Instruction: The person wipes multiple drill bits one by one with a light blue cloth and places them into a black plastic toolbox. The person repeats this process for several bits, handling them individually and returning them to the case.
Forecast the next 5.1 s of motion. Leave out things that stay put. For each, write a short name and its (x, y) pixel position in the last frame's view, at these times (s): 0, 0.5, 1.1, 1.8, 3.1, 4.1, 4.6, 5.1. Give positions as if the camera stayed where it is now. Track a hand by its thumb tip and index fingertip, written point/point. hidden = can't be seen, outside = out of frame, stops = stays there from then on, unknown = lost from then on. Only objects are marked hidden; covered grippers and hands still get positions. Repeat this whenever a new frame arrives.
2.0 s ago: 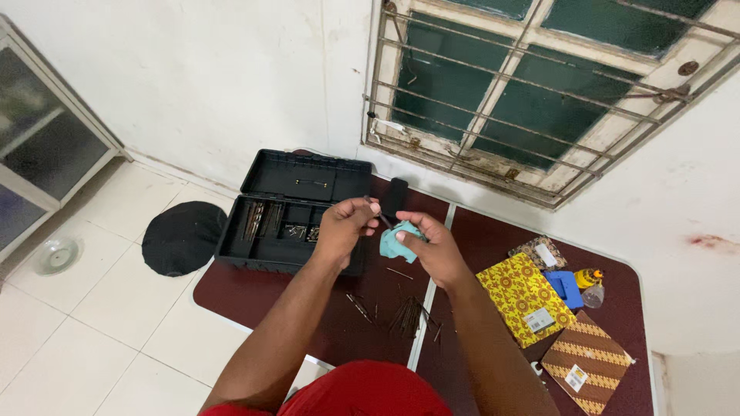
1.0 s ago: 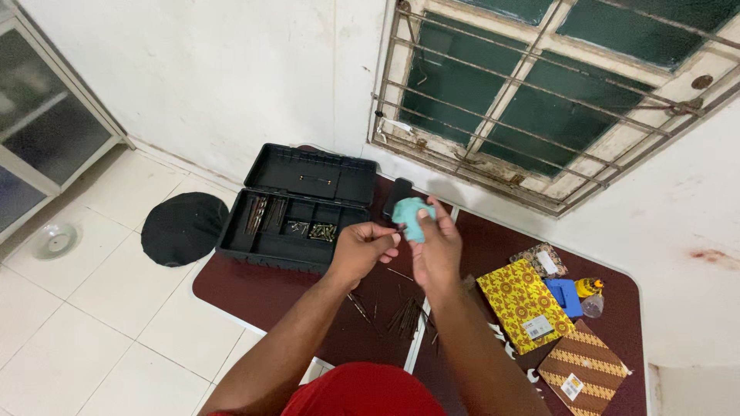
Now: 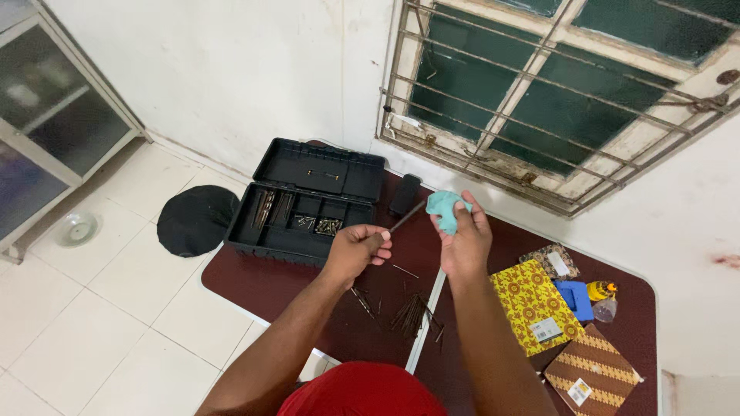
light blue cloth: (445, 210) (382, 232) (299, 231) hidden (354, 226) (498, 304) (476, 330) (460, 342)
long dark drill bit: (404, 220) (369, 242) (271, 224) hidden hidden hidden hidden hidden
left hand: (384, 235)/(388, 235) (369, 248)/(368, 244) (268, 232)/(267, 231) (265, 228)/(265, 226) (318, 228)/(317, 223) (433, 312)/(426, 305) (408, 325)/(396, 322) (397, 325)/(393, 324)
right hand: (460, 205)/(463, 193) (387, 225)/(386, 209) (299, 226)/(297, 217) (271, 213)/(265, 208) (354, 219)/(358, 206) (505, 305)/(512, 298) (479, 329)/(480, 321) (462, 342)/(464, 332)

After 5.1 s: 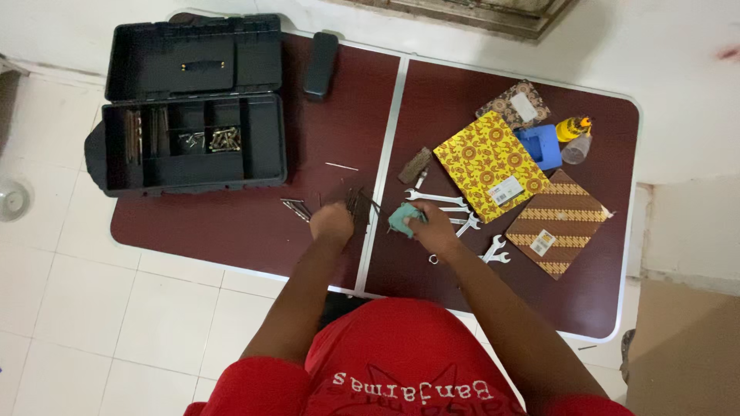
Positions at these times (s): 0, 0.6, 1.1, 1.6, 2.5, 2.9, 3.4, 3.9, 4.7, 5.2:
light blue cloth: (405, 218) (404, 213) (401, 198) (385, 175) (282, 174) (274, 146) (255, 172) (267, 189) (295, 170) (280, 164)
long dark drill bit: hidden (359, 194) (394, 212) (380, 202) (287, 162) (256, 170) (244, 177) (247, 175) (238, 156) (264, 164)
left hand: (343, 216)/(341, 216) (358, 203)/(357, 198) (393, 218)/(396, 213) (380, 216)/(380, 211) (282, 195)/(289, 191) (246, 185)/(251, 178) (246, 175)/(253, 165) (235, 161)/(240, 151) (238, 154)/(241, 146) (264, 184)/(269, 169)
right hand: (406, 220)/(410, 207) (409, 212)/(410, 208) (400, 198)/(402, 188) (389, 173)/(387, 168) (283, 174)/(287, 166) (273, 144)/(276, 137) (254, 182)/(253, 154) (263, 196)/(266, 174) (295, 172)/(299, 165) (276, 165)/(277, 152)

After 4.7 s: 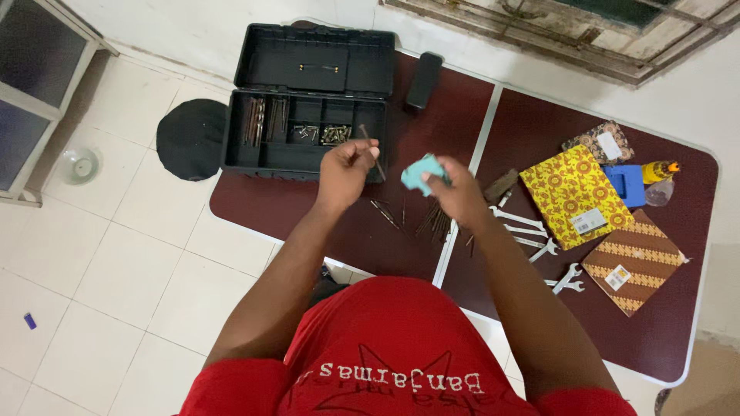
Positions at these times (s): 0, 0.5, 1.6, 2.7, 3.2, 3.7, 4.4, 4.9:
light blue cloth: (421, 174) (420, 167) (426, 160) (413, 166) (417, 163) (408, 167) (396, 171) (346, 159)
long dark drill bit: (372, 154) (402, 164) (410, 179) (410, 165) (414, 165) (405, 164) (397, 169) (349, 161)
left hand: (375, 152)/(376, 145) (396, 183)/(403, 170) (404, 188)/(408, 177) (401, 181)/(401, 168) (406, 182)/(400, 163) (400, 187)/(393, 164) (297, 129)/(291, 129) (302, 130)/(278, 123)
right hand: (424, 176)/(422, 170) (418, 167)/(416, 156) (427, 157)/(425, 150) (411, 163)/(409, 157) (417, 159)/(415, 154) (406, 162)/(404, 157) (398, 164)/(400, 159) (346, 153)/(348, 148)

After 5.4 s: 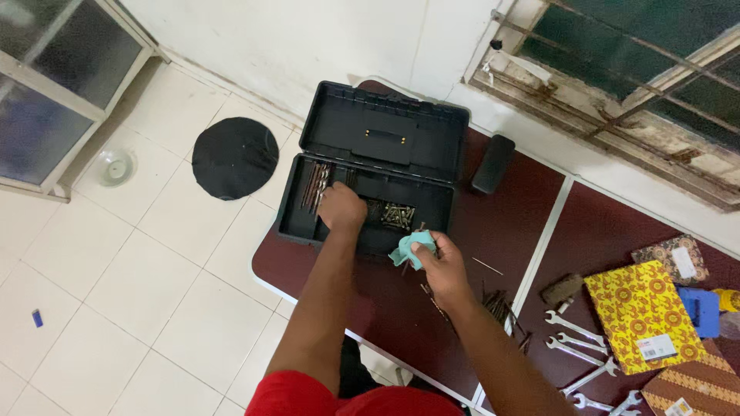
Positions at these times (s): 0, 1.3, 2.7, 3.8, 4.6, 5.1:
light blue cloth: (413, 248) (405, 240) (437, 249) (543, 311) (483, 286) (442, 276)
long dark drill bit: (413, 248) (406, 242) (438, 249) hidden (479, 281) (442, 275)
bunch of thin drill bits: hidden (346, 180) (349, 176) (454, 294) hidden hidden
left hand: (355, 202)/(339, 194) (353, 187)/(349, 187) (350, 177)/(344, 180) (452, 302)/(450, 285) (475, 301)/(472, 294) (442, 300)/(432, 288)
right hand: (415, 243)/(414, 235) (409, 235)/(409, 226) (442, 243)/(440, 235) (553, 310)/(549, 299) (483, 284)/(482, 272) (438, 277)/(438, 262)

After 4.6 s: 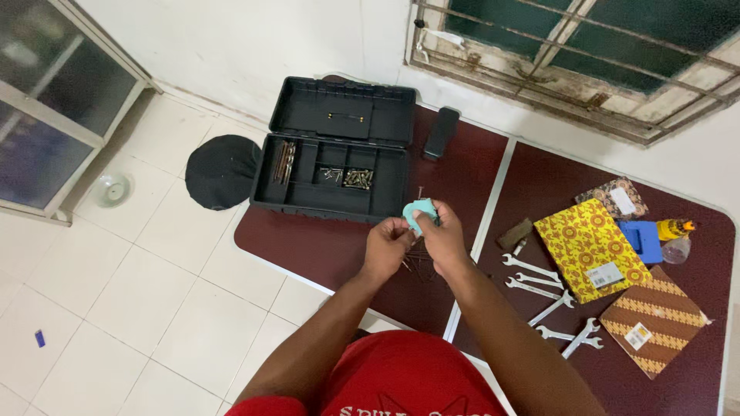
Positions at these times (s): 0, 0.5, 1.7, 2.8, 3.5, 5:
light blue cloth: (419, 215) (385, 210) (325, 168) (303, 155) (306, 161) (326, 180)
long dark drill bit: (416, 213) (385, 210) (283, 180) (286, 168) (286, 168) (280, 154)
left hand: (415, 231)/(414, 226) (387, 231)/(379, 223) (281, 189)/(282, 193) (287, 184)/(291, 188) (287, 180)/(290, 185) (287, 157)/(287, 160)
right hand: (417, 211)/(418, 205) (380, 209)/(382, 201) (325, 164)/(329, 154) (310, 149)/(309, 153) (313, 154)/(312, 156) (330, 170)/(325, 168)

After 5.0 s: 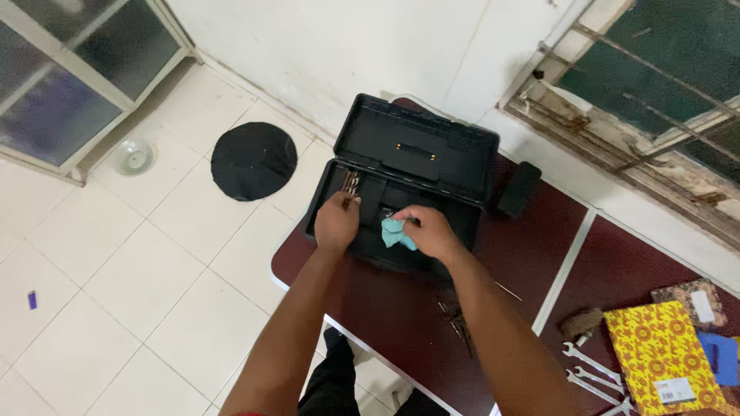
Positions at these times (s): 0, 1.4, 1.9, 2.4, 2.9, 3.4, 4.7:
light blue cloth: (397, 233) (470, 265) (537, 329) (552, 376) (569, 351) (573, 333) (557, 340)
brown drill bit: hidden hidden hidden hidden (551, 333) (560, 336) (569, 305)
left hand: (357, 199)/(354, 199) (393, 193)/(389, 184) (495, 317)/(488, 312) (455, 325)/(450, 320) (540, 346)/(541, 335) (557, 347)/(559, 337) (558, 306)/(559, 290)
right hand: (404, 224)/(396, 219) (486, 258)/(477, 247) (558, 318)/(543, 303) (569, 365)/(554, 351) (597, 348)/(582, 328) (587, 327)/(573, 310) (565, 324)/(552, 315)

